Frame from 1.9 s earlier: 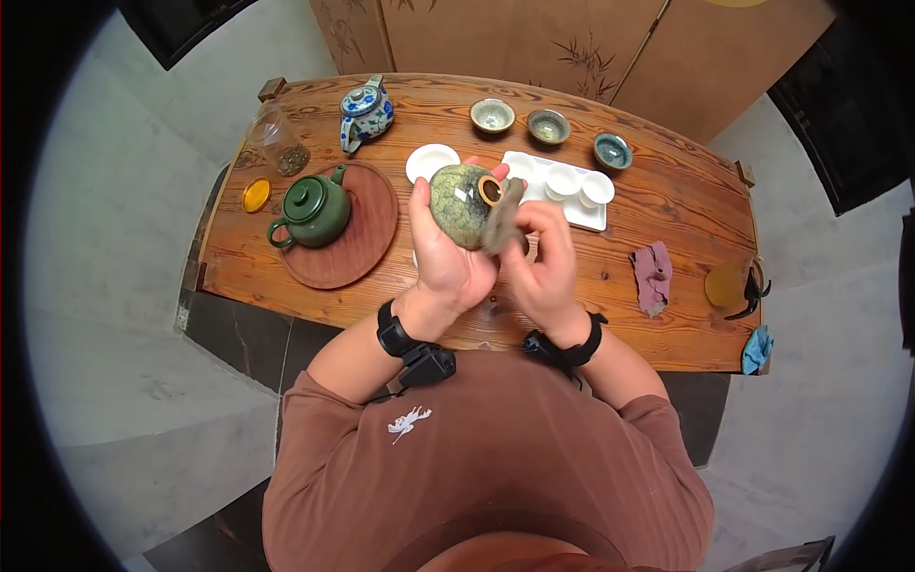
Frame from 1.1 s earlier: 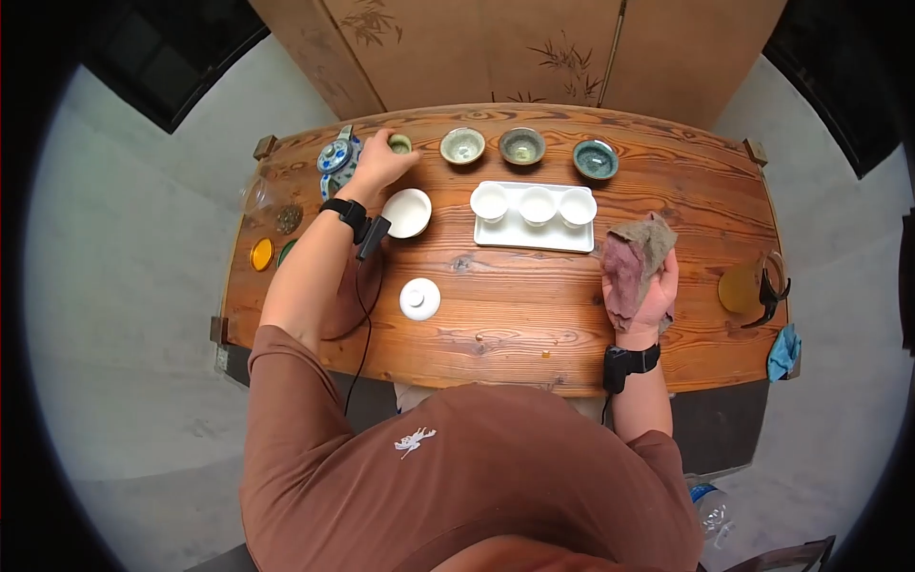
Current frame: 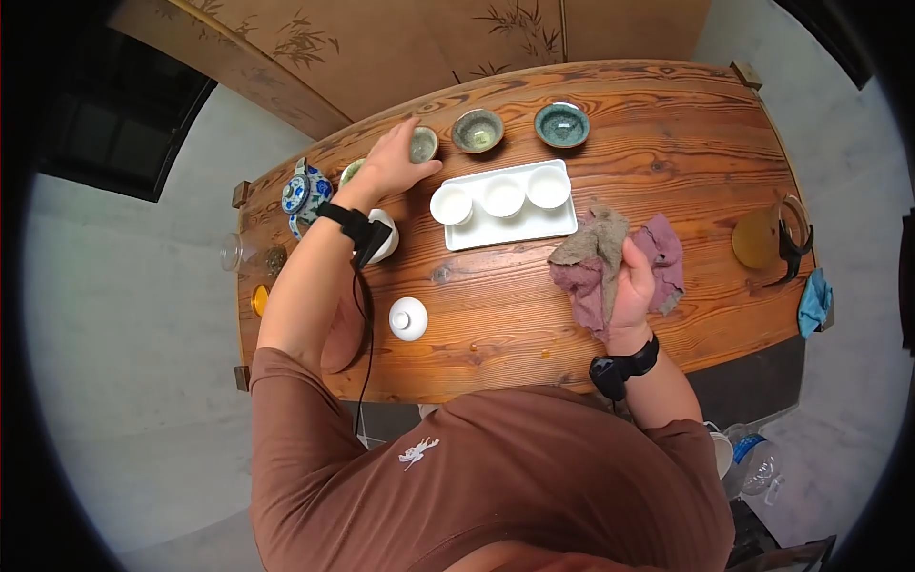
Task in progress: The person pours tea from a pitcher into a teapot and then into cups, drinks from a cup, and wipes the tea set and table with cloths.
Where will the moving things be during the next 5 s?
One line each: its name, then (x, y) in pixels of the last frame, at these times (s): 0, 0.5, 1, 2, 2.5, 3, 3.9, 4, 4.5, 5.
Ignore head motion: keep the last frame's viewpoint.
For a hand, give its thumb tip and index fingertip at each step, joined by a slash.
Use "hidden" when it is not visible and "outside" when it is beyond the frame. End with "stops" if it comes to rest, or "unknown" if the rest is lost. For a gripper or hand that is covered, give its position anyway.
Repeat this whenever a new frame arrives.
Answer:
pale celadon teacup: (419, 146) (406, 137) (409, 319) (391, 359) (401, 311) (426, 348) (392, 169) (403, 154) (427, 146) (412, 159)
brown cloth with pink underside: (589, 266) (586, 263) (516, 316) (448, 312) (429, 333) (431, 324) (623, 249) (658, 256) (667, 267) (663, 269)
left hand: (435, 164)/(415, 119) (428, 154)/(399, 117) (434, 362)/(406, 275) (348, 377)/(388, 273) (359, 292)/(401, 260) (393, 298)/(438, 279) (375, 130)/(391, 129) (406, 122)/(400, 123) (446, 148)/(423, 133) (496, 142)/(469, 101)
right hand: (629, 238)/(587, 211) (624, 237)/(581, 211) (516, 318)/(516, 290) (451, 301)/(430, 271) (432, 357)/(420, 350) (421, 316)/(424, 296) (645, 228)/(613, 203) (682, 234)/(656, 206) (691, 255)/(668, 231) (686, 257)/(665, 239)

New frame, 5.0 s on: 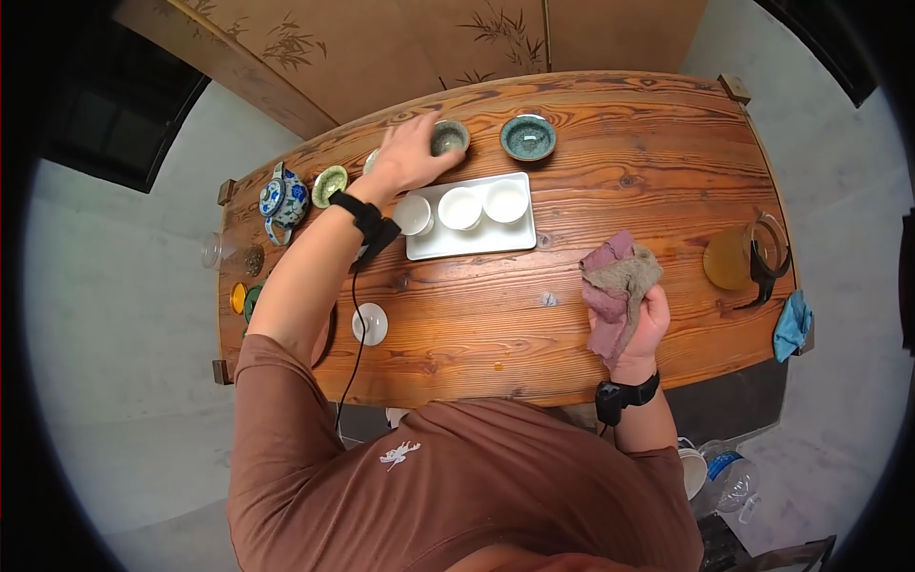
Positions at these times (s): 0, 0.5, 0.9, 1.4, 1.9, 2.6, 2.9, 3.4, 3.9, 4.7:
gray-green glazed teacup: (448, 140) (436, 130) (409, 286) (422, 369) (387, 350) (418, 360) (431, 364) (431, 232) (446, 130) (456, 142)
brown cloth with pink underside: (618, 289) (613, 286) (556, 309) (433, 342) (427, 346) (389, 377) (446, 332) (485, 330) (557, 299) (545, 310)
left hand: (458, 154)/(436, 113) (455, 152)/(430, 100) (401, 316)/(411, 240) (388, 391)/(423, 321) (327, 339)/(396, 300) (380, 320)/(435, 293) (387, 325)/(450, 305) (395, 193)/(435, 190) (465, 147)/(448, 115) (473, 161)/(455, 121)
right hand: (644, 277)/(621, 258) (637, 279)/(615, 253) (553, 301)/(561, 280) (425, 345)/(431, 323) (428, 339)/(423, 314) (396, 383)/(387, 379) (437, 318)/(443, 300) (502, 313)/(487, 297) (575, 284)/(560, 268) (551, 296)/(537, 286)

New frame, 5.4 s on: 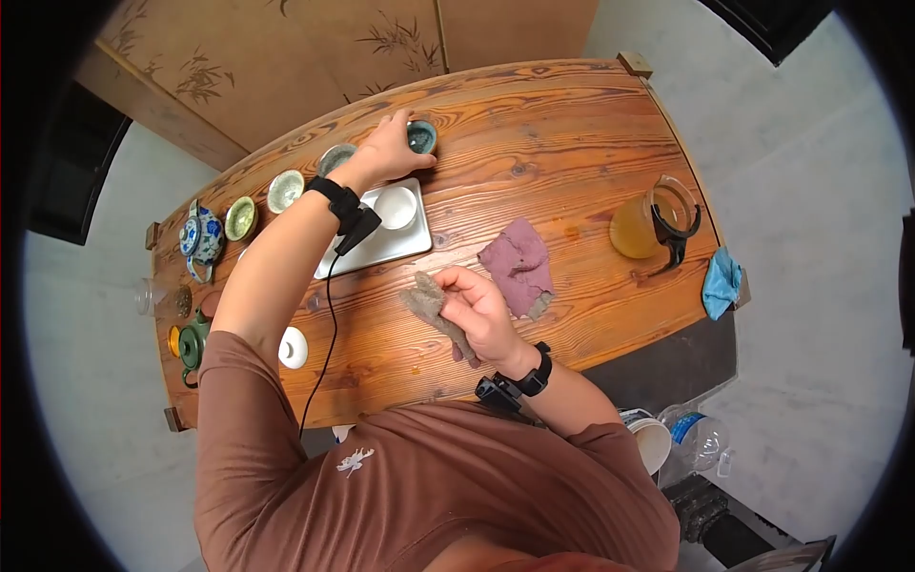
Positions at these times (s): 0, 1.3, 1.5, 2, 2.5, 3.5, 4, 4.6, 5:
dark teal glazed teacup: (417, 139) (311, 413) (277, 377) (268, 346) (295, 367) (326, 369) (297, 345) (366, 318) (358, 316)
brown cloth with pink underside: (433, 307) (290, 404) (282, 378) (262, 391) (271, 379) (304, 362) (461, 320) (583, 313) (572, 309)
left hand: (430, 160)/(409, 113) (299, 432)/(308, 360) (238, 377)/(280, 338) (237, 344)/(253, 311) (252, 343)/(285, 327) (283, 343)/(330, 333) (256, 329)/(296, 306) (383, 332)/(374, 287) (376, 329)/(364, 287)
right hand: (437, 296)/(423, 286) (312, 385)/(310, 366) (303, 351)/(297, 333) (294, 392)/(277, 389) (273, 344)/(277, 332) (302, 326)/(308, 311) (492, 281)/(481, 259) (635, 293)/(601, 265) (595, 290)/(586, 261)

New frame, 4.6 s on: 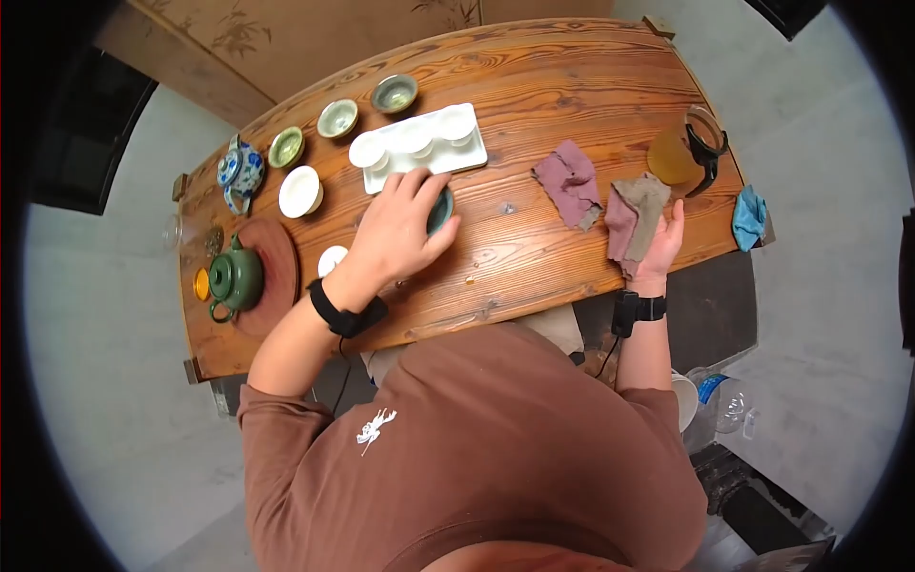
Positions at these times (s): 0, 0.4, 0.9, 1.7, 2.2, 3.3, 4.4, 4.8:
dark teal glazed teacup: (430, 212) (415, 222) (412, 226) stops
brown cloth with pink underside: (633, 217) (621, 219) (623, 215) (619, 219) (492, 227) (344, 255) stops
white gaiwan lid: (333, 262) (333, 262) (333, 262) (333, 262) (335, 265) (270, 241) (302, 189) (301, 188)
left hand: (450, 221)/(442, 178) (435, 230)/(425, 190) (428, 238)/(415, 196) (345, 310)/(325, 290) (330, 281)/(312, 264) (261, 251)/(245, 237) (294, 190)/(287, 177) (295, 189)/(286, 179)
right hand: (678, 202)/(647, 176) (641, 202)/(631, 178) (637, 199)/(625, 173) (629, 200)/(616, 180) (467, 212)/(462, 185) (481, 227)/(479, 216) (562, 242)/(558, 239) (560, 241)/(557, 239)

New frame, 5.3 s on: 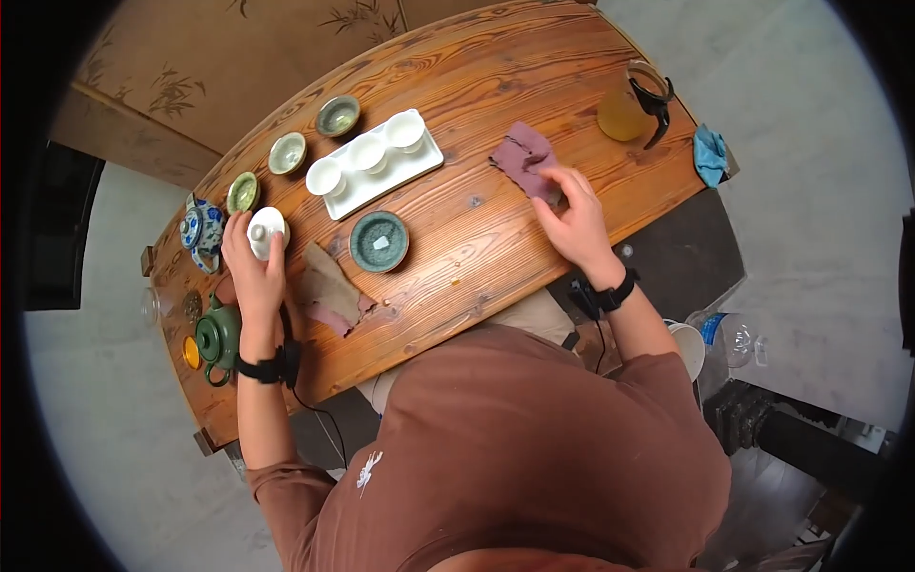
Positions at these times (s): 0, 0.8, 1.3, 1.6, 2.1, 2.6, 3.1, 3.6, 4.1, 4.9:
pink cloth with gray-brown underside: (526, 160) (526, 160) (526, 160) (526, 160) (526, 160) (526, 160) (526, 160) (526, 160) (502, 183) (356, 326)
glass tea pitcher with black handle: (633, 106) (633, 106) (637, 91) (624, 56) (561, 35) stops
blue cloth: (711, 154) (711, 154) (711, 154) (711, 154) (711, 154) (711, 154) (706, 143) (646, 112) (553, 119) (533, 138)
left hand: (277, 235)/(247, 213) (426, 285)/(420, 256) (427, 277)/(425, 259) (422, 273)/(419, 255) (400, 277)/(400, 269) (400, 277)/(400, 269) (429, 282)/(433, 272) (524, 237)/(532, 200) (513, 213)/(516, 195) (327, 338)/(325, 318)
right hand: (542, 199)/(548, 175) (657, 125)/(681, 121) (656, 92)/(657, 107) (640, 54)/(642, 63) (574, 26)/(572, 37) (572, 50)/(575, 57) (689, 155)/(692, 141) (640, 118)/(644, 99) (539, 137)/(535, 105) (533, 127)/(525, 104)

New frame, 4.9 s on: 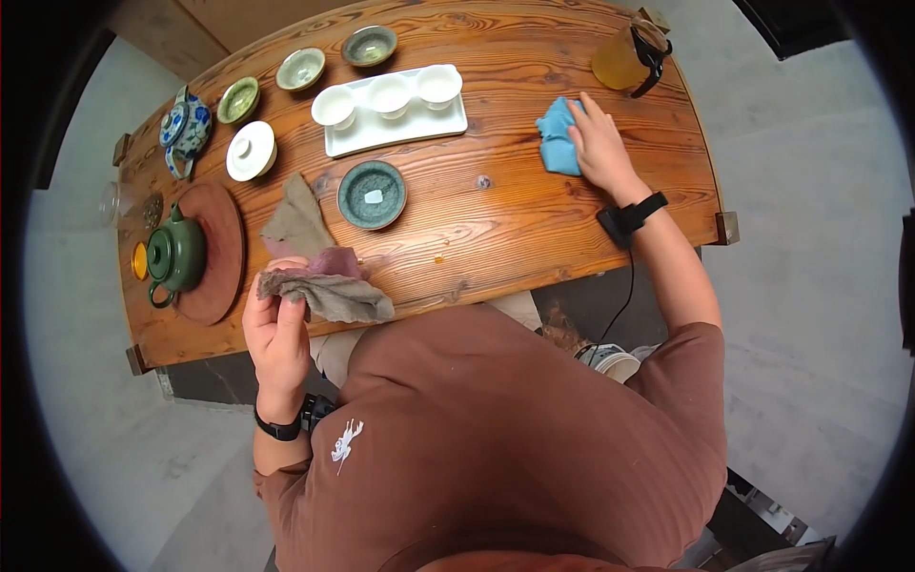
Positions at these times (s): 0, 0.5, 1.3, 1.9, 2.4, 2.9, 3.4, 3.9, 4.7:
dark teal glazed teacup: (372, 194) (372, 194) (372, 194) (372, 194) (372, 194) (372, 194) (359, 206) (294, 345) (314, 321)
pink cloth with gray-brown underside: (327, 287) (320, 303) (367, 291) (520, 130) (522, 140) (514, 158) stops
blue cloth: (563, 139) (425, 262) (548, 219) (544, 240) (534, 241) (472, 257) (447, 250) (368, 232) (421, 253)
left hand: (293, 296)/(296, 271) (287, 314)/(290, 291) (349, 305)/(353, 277) (520, 141)/(544, 125) (523, 182)/(542, 160) (350, 240)/(325, 193) (374, 239)/(345, 169) (316, 375)/(266, 322) (333, 353)/(291, 294)
right hand: (569, 130)/(569, 104) (431, 295)/(415, 240) (549, 222)/(538, 186) (540, 255)/(533, 220) (535, 254)/(526, 219) (477, 270)/(460, 238) (452, 251)/(442, 217) (378, 238)/(361, 207) (433, 257)/(407, 236)

